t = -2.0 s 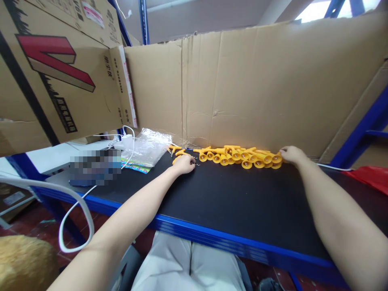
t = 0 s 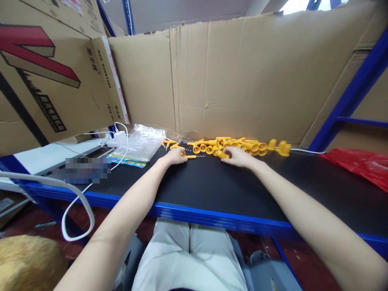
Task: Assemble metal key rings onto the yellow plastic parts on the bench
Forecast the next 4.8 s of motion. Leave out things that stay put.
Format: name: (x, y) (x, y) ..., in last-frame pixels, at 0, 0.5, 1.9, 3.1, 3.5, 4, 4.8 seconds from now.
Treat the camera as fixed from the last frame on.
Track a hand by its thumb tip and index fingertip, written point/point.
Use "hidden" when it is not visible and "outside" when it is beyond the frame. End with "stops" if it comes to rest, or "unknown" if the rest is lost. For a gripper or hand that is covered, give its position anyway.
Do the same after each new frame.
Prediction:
yellow bell-shaped plastic sleeve: (223, 154) (216, 157) (211, 153) stops
yellow T-handle with metal spiral: (189, 157) (193, 158) (195, 152) stops
left hand: (186, 160)/(186, 158) (189, 161)/(190, 158) (192, 157)/(193, 151) (198, 156)/(193, 151) (198, 155)/(194, 151) (199, 154)/(194, 151) (198, 149)/(195, 152)
right hand: (223, 160)/(223, 156) (219, 160)/(216, 154) (215, 151)/(217, 155) (216, 151)/(215, 154) (216, 153)/(215, 150) (215, 153)/(215, 150) (216, 145)/(217, 160)

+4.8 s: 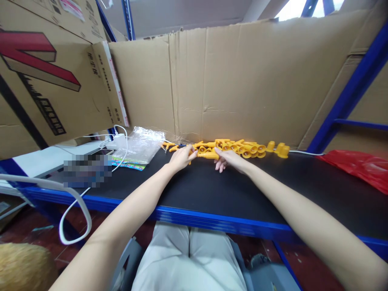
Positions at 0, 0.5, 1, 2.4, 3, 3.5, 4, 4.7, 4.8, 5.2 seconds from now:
yellow bell-shaped plastic sleeve: (210, 155) (209, 154) (209, 154) (209, 142) stops
yellow T-handle with metal spiral: (195, 154) (195, 154) (196, 154) (200, 141) stops
yellow bell-shaped plastic sleeve: (281, 150) (281, 150) (281, 150) (281, 150) (281, 150) (281, 150) (279, 149) (273, 152) (275, 151) (243, 133)
yellow T-handle with metal spiral: hidden hidden hidden (177, 149) (180, 151) (180, 153) (179, 160) (185, 160) (185, 160) (190, 160)
left hand: (197, 152)/(194, 154) (197, 152)/(193, 154) (197, 152)/(194, 153) (176, 157)/(179, 151) (179, 154)/(179, 151) (181, 154)/(181, 152) (180, 159)/(180, 157) (182, 159)/(183, 157) (181, 159)/(182, 153) (184, 162)/(184, 160)
right hand: (215, 148)/(216, 162) (214, 153)/(214, 156) (214, 151)/(213, 157) (211, 146)/(212, 143) (210, 146)/(213, 142) (266, 130)/(270, 134) (277, 151)/(277, 150) (268, 156)/(272, 156) (273, 155)/(273, 154) (242, 140)/(248, 134)

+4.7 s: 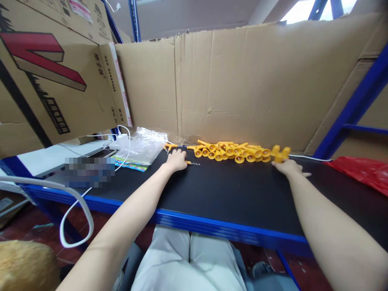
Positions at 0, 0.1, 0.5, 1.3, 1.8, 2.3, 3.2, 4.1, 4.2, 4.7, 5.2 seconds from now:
yellow bell-shaped plastic sleeve: (279, 157) (282, 155) (249, 136) (218, 159) (215, 158) stops
yellow T-handle with metal spiral: (188, 162) (188, 162) (192, 162) (195, 160) (197, 158) stops
left hand: (185, 161)/(186, 158) (184, 161)/(184, 155) (187, 164)/(187, 162) (189, 164)/(190, 161) (194, 162)/(195, 158) (194, 160)/(194, 155) (199, 159)/(194, 154) (200, 158)/(194, 154) (200, 158)/(194, 154) (194, 150)/(193, 155) (194, 150)/(193, 155)
right hand: (273, 161)/(277, 161) (278, 160)/(278, 158) (247, 143)/(253, 137) (221, 164)/(221, 159) (218, 163)/(215, 156) (218, 152)/(215, 156) (218, 161)/(217, 153) (217, 161)/(216, 156) (217, 158)/(217, 160) (217, 160)/(215, 156) (218, 151)/(218, 167)

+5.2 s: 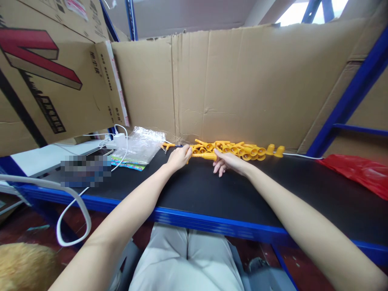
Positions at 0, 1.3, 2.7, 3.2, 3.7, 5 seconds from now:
yellow bell-shaped plastic sleeve: (209, 156) (209, 157) (195, 149) (200, 146) hidden hidden
yellow T-handle with metal spiral: (195, 155) (195, 156) (196, 139) (198, 142) hidden hidden
yellow bell-shaped plastic sleeve: (279, 151) (279, 151) (279, 151) (279, 151) (279, 151) (270, 147)
left hand: (191, 149)/(190, 154) (191, 150)/(190, 153) (179, 151)/(177, 147) (179, 152)/(179, 152) (183, 156)/(182, 153) (187, 158)/(186, 155)
right hand: (214, 150)/(215, 165) (212, 151)/(212, 162) (199, 148)/(199, 143) (198, 153)/(201, 148) unknown

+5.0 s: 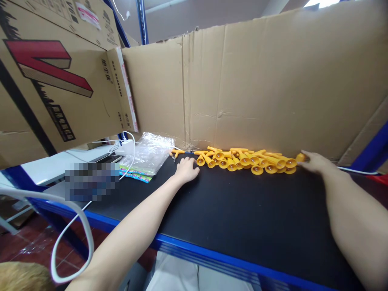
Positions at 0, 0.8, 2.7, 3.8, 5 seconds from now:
yellow bell-shaped plastic sleeve: (291, 163) (304, 174) (296, 188) (241, 176) (230, 174)
yellow T-handle with metal spiral: (179, 151) (179, 151) (185, 159) (198, 170) (207, 173)
yellow bell-shaped plastic sleeve: (301, 158) (311, 168) (337, 193) stops
left hand: (198, 169)/(197, 165) (197, 168)/(197, 165) (182, 162)/(187, 159) (192, 169)/(196, 164) (199, 174)/(202, 170)
right hand: (296, 160)/(302, 150) (304, 165)/(308, 166) (277, 178)/(292, 178) (239, 177)/(239, 172) (232, 177)/(230, 166)

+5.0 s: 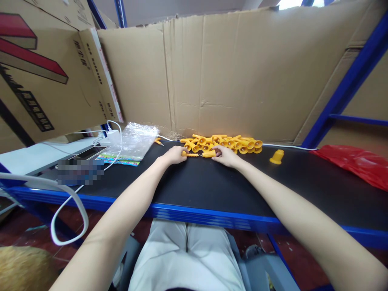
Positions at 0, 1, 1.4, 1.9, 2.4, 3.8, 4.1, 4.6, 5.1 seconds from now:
left hand: (185, 157)/(188, 154) (190, 160)/(191, 157) (190, 157)/(189, 153) (190, 157)/(190, 151) (190, 156)/(190, 150) (192, 155)/(193, 150) stops
right hand: (213, 158)/(211, 150) (212, 156)/(214, 150) (210, 149)/(214, 153) (212, 149)/(215, 156) (210, 154)/(210, 148) (207, 156)/(207, 153) (207, 156)/(207, 154) (207, 157)/(209, 157) (212, 153)/(213, 152)

